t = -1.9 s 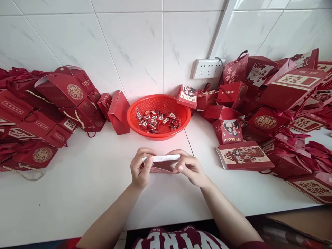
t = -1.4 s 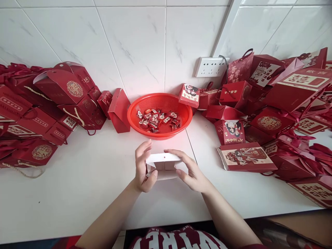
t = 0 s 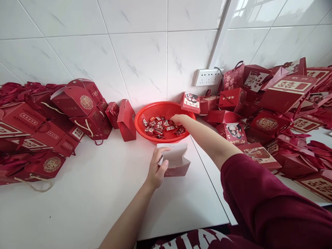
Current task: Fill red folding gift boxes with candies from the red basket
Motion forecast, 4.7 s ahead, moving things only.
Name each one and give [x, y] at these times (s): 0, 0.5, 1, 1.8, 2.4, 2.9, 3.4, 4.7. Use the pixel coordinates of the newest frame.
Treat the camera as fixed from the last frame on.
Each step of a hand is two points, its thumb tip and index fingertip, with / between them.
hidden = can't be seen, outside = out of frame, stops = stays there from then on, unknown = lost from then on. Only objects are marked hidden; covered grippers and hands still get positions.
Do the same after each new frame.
red floral gift box: [174, 162] [175, 161] [176, 160] [177, 161] [180, 162] [181, 166] [185, 169] [179, 155]
small red and white candy: [176, 124] [185, 127] [177, 160] [177, 163] [180, 162] hidden hidden hidden
left hand: [166, 159]/[170, 149] [168, 158]/[171, 149] [168, 158]/[171, 148] [169, 159]/[170, 147] [171, 162]/[165, 144] [173, 168]/[178, 158] [177, 176]/[183, 170] [153, 113]/[152, 110]
right hand: [171, 125]/[171, 123] [184, 132]/[178, 125] [185, 144]/[177, 141] [182, 166]/[181, 145] [191, 164]/[182, 153] [190, 163]/[182, 159] [191, 164]/[190, 169] [184, 155]/[185, 143]

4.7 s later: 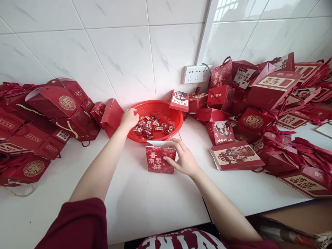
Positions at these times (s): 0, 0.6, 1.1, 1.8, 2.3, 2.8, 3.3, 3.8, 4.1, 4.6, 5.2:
red floral gift box: [160, 158] [160, 157] [160, 157] [159, 160] [159, 166] [159, 168] [157, 166] [157, 163] [158, 163] [163, 164] [159, 164]
red candy packet with white label: hidden hidden hidden [150, 125] [146, 144] [157, 160] [161, 165] [161, 165] [161, 165] hidden hidden
red dotted candy packet: hidden hidden hidden hidden hidden hidden hidden [161, 118] [160, 111] [160, 158] [158, 168]
left hand: [139, 115]/[138, 111] [149, 117]/[148, 117] [148, 127]/[146, 127] [154, 124]/[154, 124] [145, 140]/[146, 139] [154, 153]/[155, 155] [145, 126]/[143, 115] [163, 119]/[165, 116] [165, 115]/[162, 119] [161, 161]/[166, 157] [149, 165]/[159, 159]
right hand: [166, 158]/[167, 146] [166, 156]/[166, 146] [166, 156]/[166, 146] [168, 158]/[166, 151] [172, 164]/[165, 155] [173, 169]/[164, 158] [172, 167]/[163, 157] [172, 163]/[163, 156] [172, 162]/[164, 155] [173, 159]/[164, 153] [162, 122]/[155, 123]

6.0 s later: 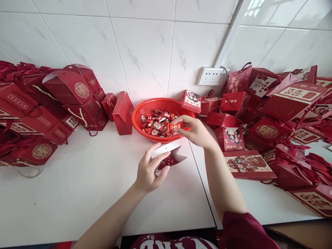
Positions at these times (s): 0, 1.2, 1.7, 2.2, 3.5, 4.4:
red floral gift box: [169, 157] [174, 166] [171, 163] [171, 164] hidden [104, 119]
left hand: [165, 166]/[169, 153] [166, 175]/[169, 157] [166, 162]/[168, 159] [162, 164]/[166, 162] unknown
right hand: [175, 128]/[172, 124] [191, 153]/[181, 143] [178, 164]/[174, 161] [181, 164]/[174, 160] [178, 163]/[170, 162] [176, 165]/[168, 165]

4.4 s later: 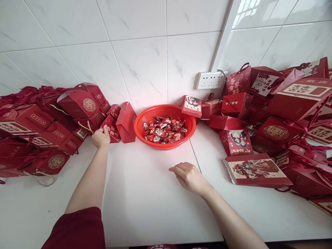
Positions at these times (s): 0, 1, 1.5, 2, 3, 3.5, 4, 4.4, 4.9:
red gift box with cream couple illustration: [256, 171] [256, 171] [256, 171] [260, 170] [180, 195] [170, 187] [163, 186] [160, 192] [160, 192]
red and black candy packet: hidden hidden hidden hidden hidden hidden [165, 124] [157, 130] [159, 153]
left hand: [106, 126]/[107, 131] [115, 137]/[109, 132] [150, 158]/[151, 151] [150, 160]/[151, 152] [175, 173]/[179, 152] [158, 165]/[165, 173] [162, 164]/[174, 175] [156, 139]/[156, 134] [155, 147]/[163, 149]
right hand: [178, 171]/[170, 171] [176, 171]/[170, 170] [226, 170]/[229, 164] [230, 176]/[235, 170] [206, 170]/[197, 167] [178, 130]/[174, 131] [169, 128]/[164, 126] [157, 134]/[159, 127] [165, 157]/[171, 163]

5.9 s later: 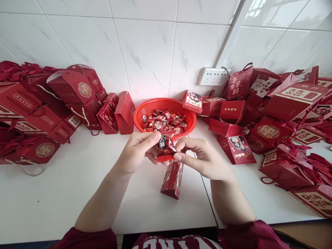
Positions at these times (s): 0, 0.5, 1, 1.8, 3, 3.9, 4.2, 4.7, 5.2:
red gift box with cream couple illustration: [172, 179] [172, 179] [172, 179] [172, 179] [172, 175] [166, 165] stops
red and black candy packet: [166, 148] [167, 149] [166, 152] [169, 142] [184, 145] [162, 156] [164, 156] hidden hidden
left hand: [161, 133]/[170, 145] [155, 134]/[166, 147] [155, 135]/[165, 146] [157, 136]/[174, 131] [182, 157]/[184, 146] [156, 150]/[157, 161] [159, 155]/[162, 160] [164, 155]/[156, 163] [166, 157]/[165, 157]
right hand: [175, 156]/[179, 161] [175, 155]/[181, 161] [173, 154]/[180, 159] [174, 162]/[165, 162] [179, 145]/[176, 140] [170, 158]/[158, 154] [172, 157]/[162, 157] [176, 123]/[174, 125] [169, 128]/[168, 126]

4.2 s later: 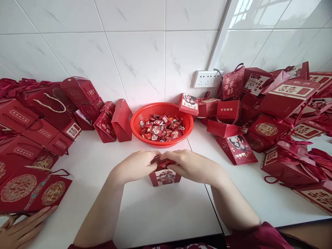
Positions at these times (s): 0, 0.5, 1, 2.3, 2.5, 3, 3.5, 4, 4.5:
red gift box with cream couple illustration: [165, 173] [167, 171] [165, 172] [163, 168] [163, 168] [163, 168] [163, 168] [163, 168] [165, 165]
red snack packet with gold lettering: hidden hidden hidden [161, 138] [161, 138] [161, 140] [162, 133] [166, 139] [170, 136]
left hand: [157, 163]/[161, 167] [162, 162]/[155, 171] [164, 165]/[163, 164] [148, 134]/[147, 140] [148, 134]/[149, 138] [148, 136]/[150, 140] [151, 138]/[150, 140] [154, 143]/[154, 142] [159, 150]/[162, 158]
right hand: [170, 164]/[160, 164] [174, 128]/[172, 130] [167, 132]/[166, 131] [172, 134]/[179, 144] [173, 132]/[176, 142] [171, 133]/[175, 143] [177, 130]/[168, 127] [169, 145]/[165, 129] [172, 144]/[171, 132]

